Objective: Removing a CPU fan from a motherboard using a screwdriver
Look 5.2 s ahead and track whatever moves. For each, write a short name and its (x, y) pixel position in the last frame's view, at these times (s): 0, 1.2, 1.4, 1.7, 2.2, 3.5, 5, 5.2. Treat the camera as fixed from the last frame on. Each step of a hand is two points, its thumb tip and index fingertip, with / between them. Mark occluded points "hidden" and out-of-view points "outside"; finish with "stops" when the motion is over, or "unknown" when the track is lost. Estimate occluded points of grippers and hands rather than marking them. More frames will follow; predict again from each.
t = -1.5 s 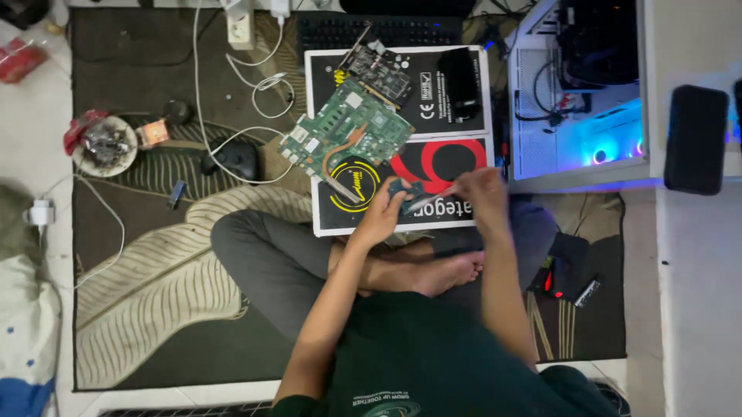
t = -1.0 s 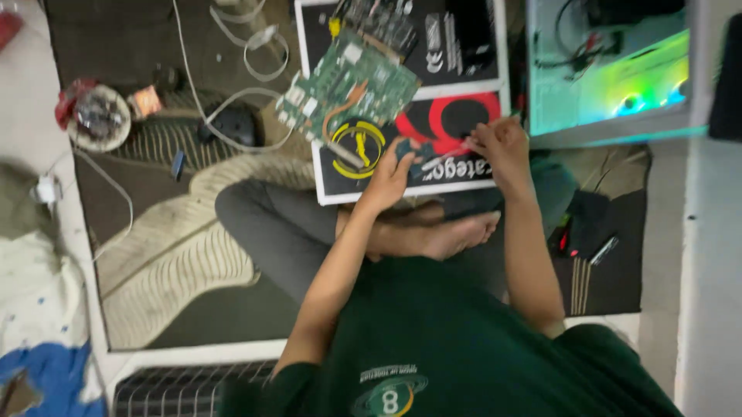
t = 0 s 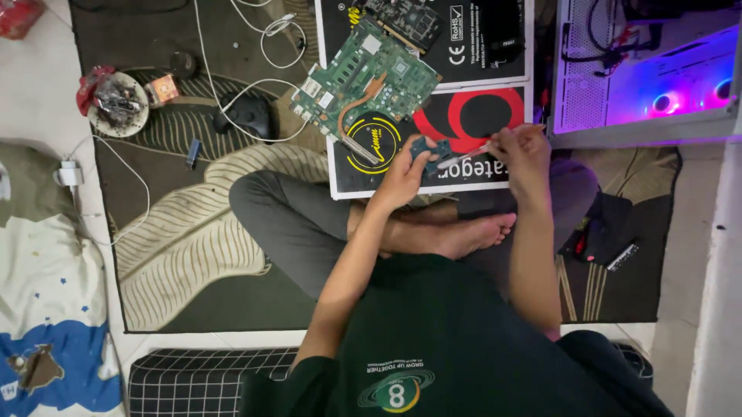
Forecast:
clear and red toothbrush: (480, 151) (471, 158) (471, 156) (468, 156) (474, 154) (480, 152) (525, 174) (493, 147)
right hand: (504, 129)/(510, 135) (479, 139)/(484, 146) (478, 140)/(481, 146) (472, 141)/(482, 144) (489, 135)/(497, 142) (500, 131)/(502, 135) (522, 177)/(515, 170) (512, 131)/(500, 136)

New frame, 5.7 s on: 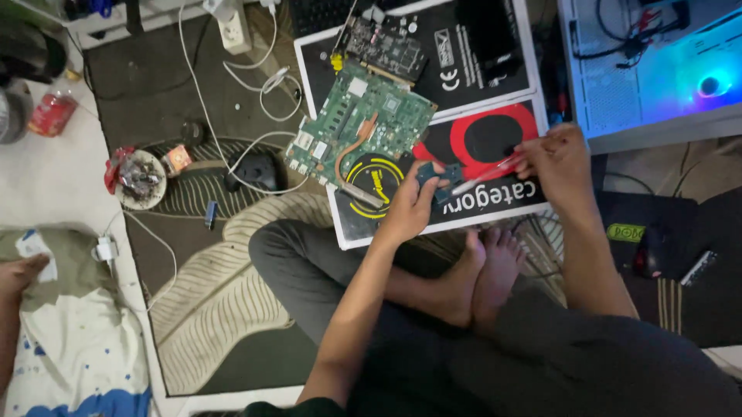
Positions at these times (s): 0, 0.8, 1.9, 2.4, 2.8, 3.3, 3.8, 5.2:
clear and red toothbrush: (503, 168) (486, 178) (507, 171) (483, 186) (499, 172) (482, 182) (494, 176) (500, 177)
right hand: (528, 143)/(547, 134) (505, 155)/(522, 145) (533, 144)/(546, 138) (501, 161)/(514, 153) (526, 147)/(538, 143) (505, 158)/(520, 150) (525, 150)/(539, 144) (529, 148)/(539, 145)

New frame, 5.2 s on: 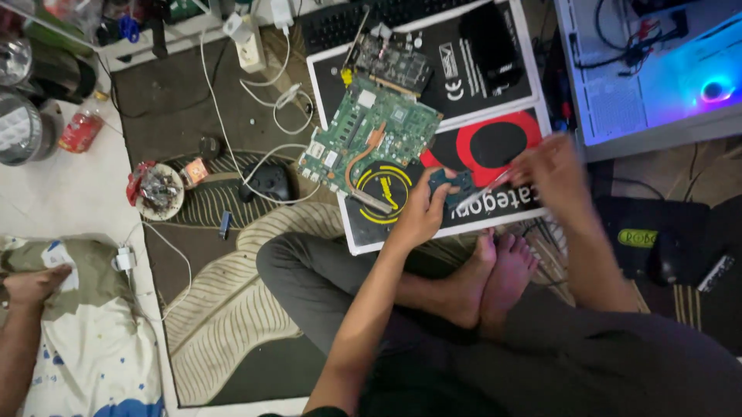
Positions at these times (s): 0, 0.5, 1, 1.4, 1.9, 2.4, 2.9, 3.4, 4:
small blue-green circuit board: (452, 186) (453, 186) (461, 208) (473, 205) (492, 208) (506, 238) hidden hidden hidden
clear and red toothbrush: (503, 180) (490, 184) (498, 186) (496, 192) (516, 163) (491, 179) (494, 176) (496, 173) (496, 179)
left hand: (446, 184)/(454, 173) (447, 186)/(454, 168) (465, 206)/(458, 174) (469, 235)/(455, 199) (466, 222)/(458, 194) (476, 245)/(460, 221) (557, 285)/(555, 259) (560, 312)/(570, 289) (528, 293)/(545, 274)
right hand: (530, 151)/(540, 148) (504, 164)/(518, 158) (515, 163)/(530, 154) (509, 167)/(522, 157) (545, 136)/(561, 131) (511, 155)/(523, 148) (511, 154)/(526, 147) (512, 155)/(527, 149) (519, 157)/(534, 153)

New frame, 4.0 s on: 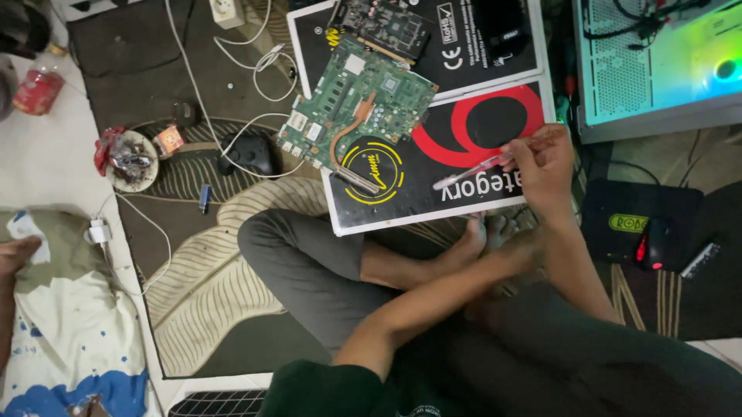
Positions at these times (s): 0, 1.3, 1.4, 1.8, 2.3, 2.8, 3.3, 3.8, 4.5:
clear and red toothbrush: (490, 163) (463, 153) (471, 136) (453, 150) (470, 136) (455, 151) (475, 134) (469, 151) (488, 139)
left hand: (514, 278)/(532, 259) (444, 206)/(421, 149) (442, 206)/(421, 152) (442, 208)/(424, 157) (432, 207)/(423, 160) (432, 204)/(427, 165) (431, 208)/(425, 169) (453, 201)/(434, 164) (452, 203)/(431, 166)
right hand: (516, 141)/(533, 137) (480, 123)/(494, 111) (493, 105)/(505, 96) (456, 130)/(472, 121) (488, 106)/(499, 101) (449, 137)/(462, 128) (478, 111)/(491, 108) (471, 138)/(487, 132) (509, 116)/(527, 110)

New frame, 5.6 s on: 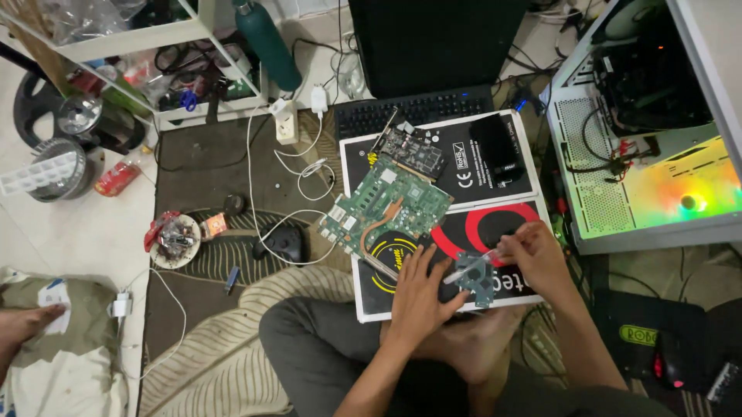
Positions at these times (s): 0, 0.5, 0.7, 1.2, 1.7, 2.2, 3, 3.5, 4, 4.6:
clear and red toothbrush: (489, 257) (487, 254) (483, 260) (488, 256) (506, 246) (485, 260) (498, 253) (482, 260) (492, 255) (500, 250)
right hand: (505, 236)/(516, 233) (495, 240)/(507, 234) (488, 245)/(501, 238) (508, 239)/(522, 236) (527, 229)/(540, 226) (495, 244)/(508, 238) (515, 242)/(529, 242) (492, 243)/(507, 239) (510, 236)/(519, 239) (516, 235)/(529, 241)

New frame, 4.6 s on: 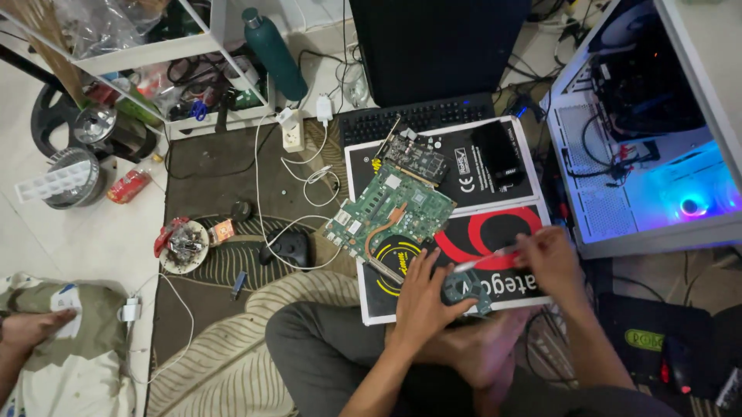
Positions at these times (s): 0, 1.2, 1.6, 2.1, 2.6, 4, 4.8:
clear and red toothbrush: (501, 253) (490, 263) (501, 250) (487, 268) (488, 264) (487, 277) (504, 260)
right hand: (516, 238)/(530, 243) (502, 244)/(514, 246) (516, 235)/(534, 237) (495, 251)/(509, 254) (504, 248)/(514, 256) (491, 267)/(506, 261) (519, 240)/(531, 240)

